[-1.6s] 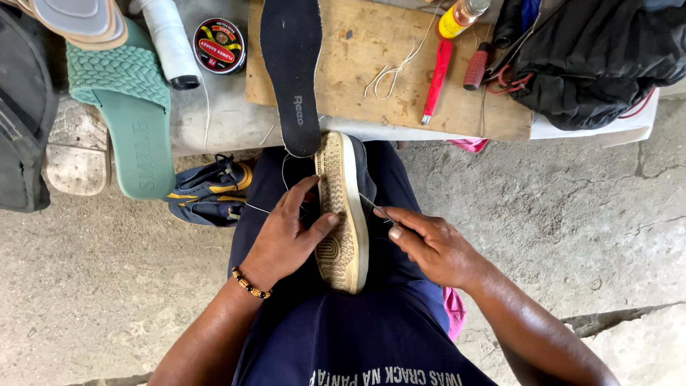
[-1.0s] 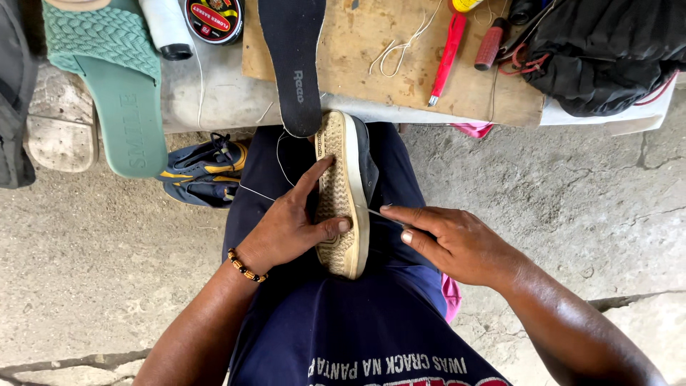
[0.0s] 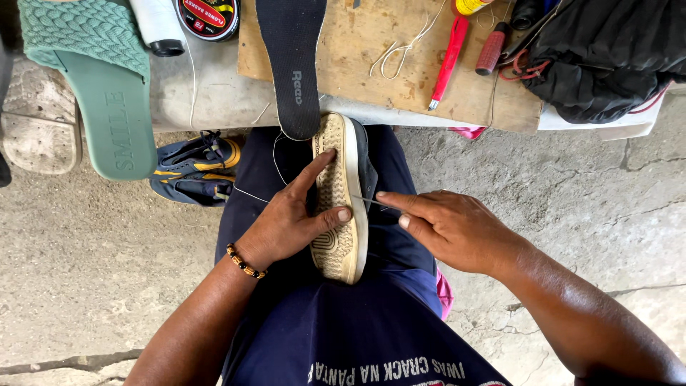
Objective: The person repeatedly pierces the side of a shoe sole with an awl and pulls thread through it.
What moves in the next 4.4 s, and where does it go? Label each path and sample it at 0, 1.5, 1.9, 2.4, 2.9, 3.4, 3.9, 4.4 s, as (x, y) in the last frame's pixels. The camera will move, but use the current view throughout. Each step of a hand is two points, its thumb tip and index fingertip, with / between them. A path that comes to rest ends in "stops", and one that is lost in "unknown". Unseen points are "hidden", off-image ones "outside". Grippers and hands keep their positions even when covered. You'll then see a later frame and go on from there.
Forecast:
dark sneaker with beige sole: (342, 198) (339, 192) (335, 190) (332, 189) (331, 191) (330, 190) (329, 189) (331, 196)
wooden-handled awl: (405, 212) (393, 186) (388, 182) (387, 185) (386, 181) (383, 181) stops
left hand: (353, 214)/(334, 146) (351, 198)/(332, 133) (351, 196)/(334, 130) (349, 196)/(331, 133) (347, 197)/(330, 135) (345, 196)/(330, 136) (344, 195)/(329, 135) (345, 201)/(327, 139)
right hand: (405, 217)/(378, 195) (401, 189)/(370, 181) (399, 183)/(368, 179) (395, 191)/(370, 186) (389, 189)/(362, 183) (388, 190)/(360, 183) (383, 188)/(359, 183) (382, 182)/(360, 171)

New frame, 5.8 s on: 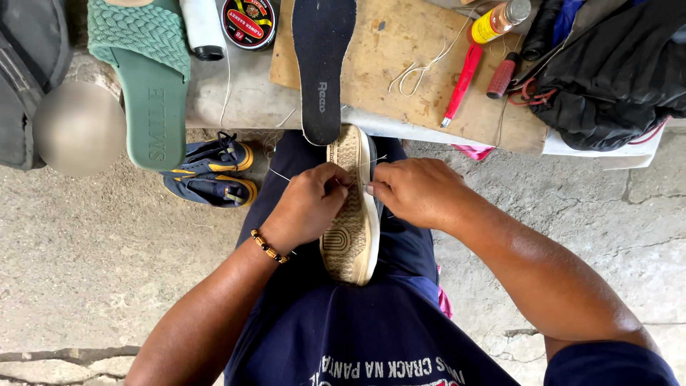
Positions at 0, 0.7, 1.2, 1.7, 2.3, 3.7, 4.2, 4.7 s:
wooden-handled awl: (377, 188) (377, 182) (381, 181) (380, 180) (382, 181) (510, 191) (422, 157) (423, 60)
white stitching thread: (345, 184) (339, 181) (342, 184) (343, 183) (347, 185) (393, 159) (385, 152) (385, 152)
left hand: (344, 187)/(348, 181) (338, 188)/(340, 166) (347, 202)/(356, 168) (346, 200)/(353, 166) (346, 198)/(354, 168) (372, 206)/(353, 142) (369, 202)/(350, 144) (368, 205)/(344, 144)
right hand: (376, 184)/(382, 186) (371, 185)/(381, 188) (369, 182)/(379, 187) (366, 183)/(378, 187) (361, 177)/(394, 191) (601, 105)/(585, 50) (413, 167)/(409, 149) (409, 74)/(422, 40)

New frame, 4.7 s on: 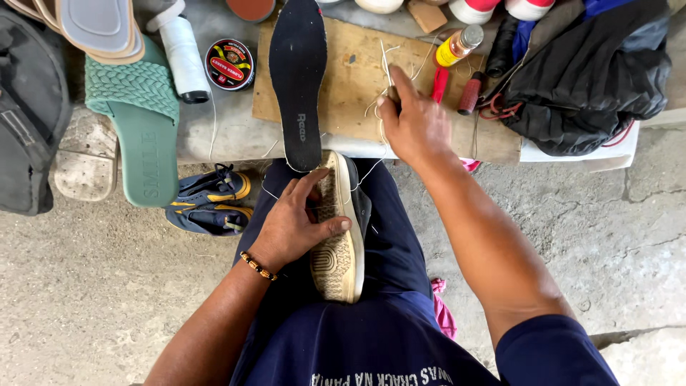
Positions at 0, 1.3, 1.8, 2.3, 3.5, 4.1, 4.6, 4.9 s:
red-handled awl: (471, 93) (473, 96) (487, 95) (401, 194) (384, 208) (368, 218) (387, 220) (389, 197)
white stitching thread: (368, 173) (368, 173) (368, 173) (368, 173) (368, 173) (344, 207) (359, 207) (363, 206)
left hand: (351, 226)/(325, 169) (353, 224)/(327, 170) (353, 223)/(329, 171) (365, 241)/(329, 190) (357, 258)/(326, 195) (363, 260)/(334, 201) (362, 257)/(333, 185) (364, 261)/(337, 181)
right hand: (380, 101)/(389, 70) (456, 112)/(473, 90) (482, 98)/(495, 92) (404, 194)/(388, 188) (385, 220)/(378, 199) (359, 218)/(350, 201) (367, 211)/(363, 213) (366, 194)/(365, 205)

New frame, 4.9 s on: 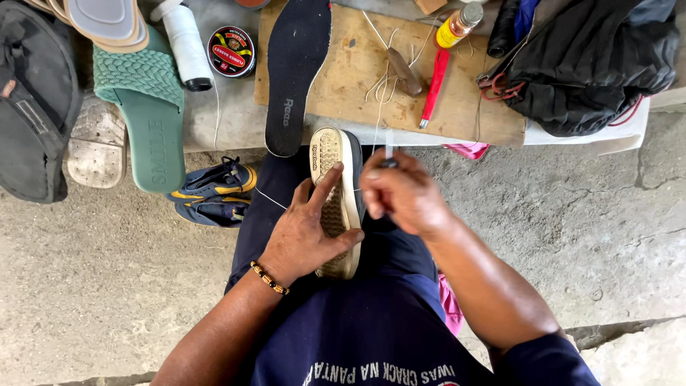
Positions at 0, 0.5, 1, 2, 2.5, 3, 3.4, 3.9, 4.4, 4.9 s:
red-handled awl: (389, 175) (441, 157) (371, 189) (478, 140) (378, 208) (375, 205) (375, 203) (372, 198) (367, 196) (365, 199)
white stitching thread: (364, 188) (384, 167) (380, 156) (394, 171) (381, 173) stops
left hand: (365, 240)/(338, 162) (357, 236)/(321, 161) (359, 216)/(347, 162) (351, 219)/(330, 158) (345, 208)/(317, 146) (342, 202)/(319, 141) (341, 203)/(319, 141) (346, 210)/(326, 146) stops
right hand: (366, 172)/(366, 183) (432, 152)/(434, 136) (356, 194)/(363, 190) (454, 129)/(457, 105) (367, 213)/(356, 189) (367, 208)/(354, 191) (369, 205)/(351, 189) (367, 199)/(354, 196) stops

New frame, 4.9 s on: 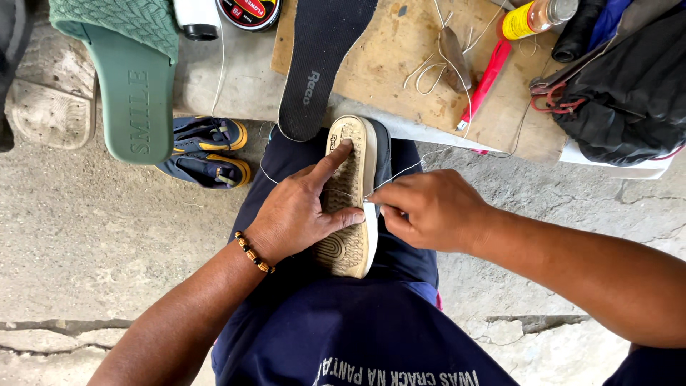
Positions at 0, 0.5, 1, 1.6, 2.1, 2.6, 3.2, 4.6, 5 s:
dark sneaker with beige sole: (353, 196) (351, 196) (350, 195) (350, 200) (354, 207) stops
red-handled awl: (388, 208) (385, 206) (388, 199) (390, 205) (385, 209) (384, 206) (384, 207) (424, 206) (395, 213)
white stitching thread: (400, 173) (400, 173) (400, 173) (317, 194) (319, 202) (350, 188) (354, 198) (388, 187) (372, 187)
left hand: (364, 215)/(349, 138) (364, 215)/(349, 138) (361, 215)/(346, 138) (341, 207)/(336, 152) (316, 211)/(314, 203) (348, 207)/(356, 192) (345, 220)/(359, 196) (374, 230)/(380, 160) (353, 207)/(329, 206)
right hand: (387, 211)/(376, 202) (381, 207)/(382, 207) (378, 204)/(382, 198) (382, 216)/(385, 204) (378, 212)/(389, 205) (375, 212)/(389, 206) (373, 212)/(389, 206) (424, 196)/(414, 196) (352, 227)/(380, 206)

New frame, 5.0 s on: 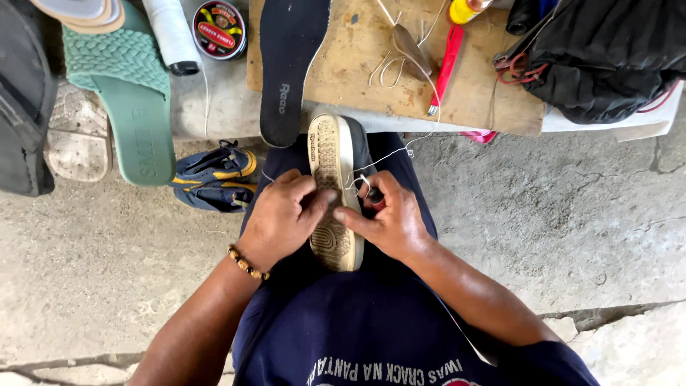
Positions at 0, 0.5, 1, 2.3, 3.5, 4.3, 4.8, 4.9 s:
dark sneaker with beige sole: (337, 192) (338, 193) (338, 193) (342, 198) (341, 217) (340, 198) stops
red-handled awl: (375, 197) (380, 190) (377, 189) (502, 250) (454, 176) (392, 196) (388, 197) (386, 196)
white stitching thread: (358, 180) (351, 184) (352, 187) (423, 206) (391, 163) (366, 179) (355, 188) (354, 188)
left hand: (334, 196)/(313, 199) (256, 172)/(245, 179) (305, 190)/(297, 162) (368, 195)/(369, 195) (367, 172)/(372, 139) (323, 193)/(329, 163) (323, 200)/(331, 170) (328, 199)/(333, 176)
right hand: (337, 215)/(361, 193) (360, 196)/(364, 178) (374, 187)/(364, 178) (493, 256)/(466, 223) (423, 167)/(426, 136) (382, 199)/(372, 180) (376, 199)/(370, 183) (374, 200)/(368, 184)

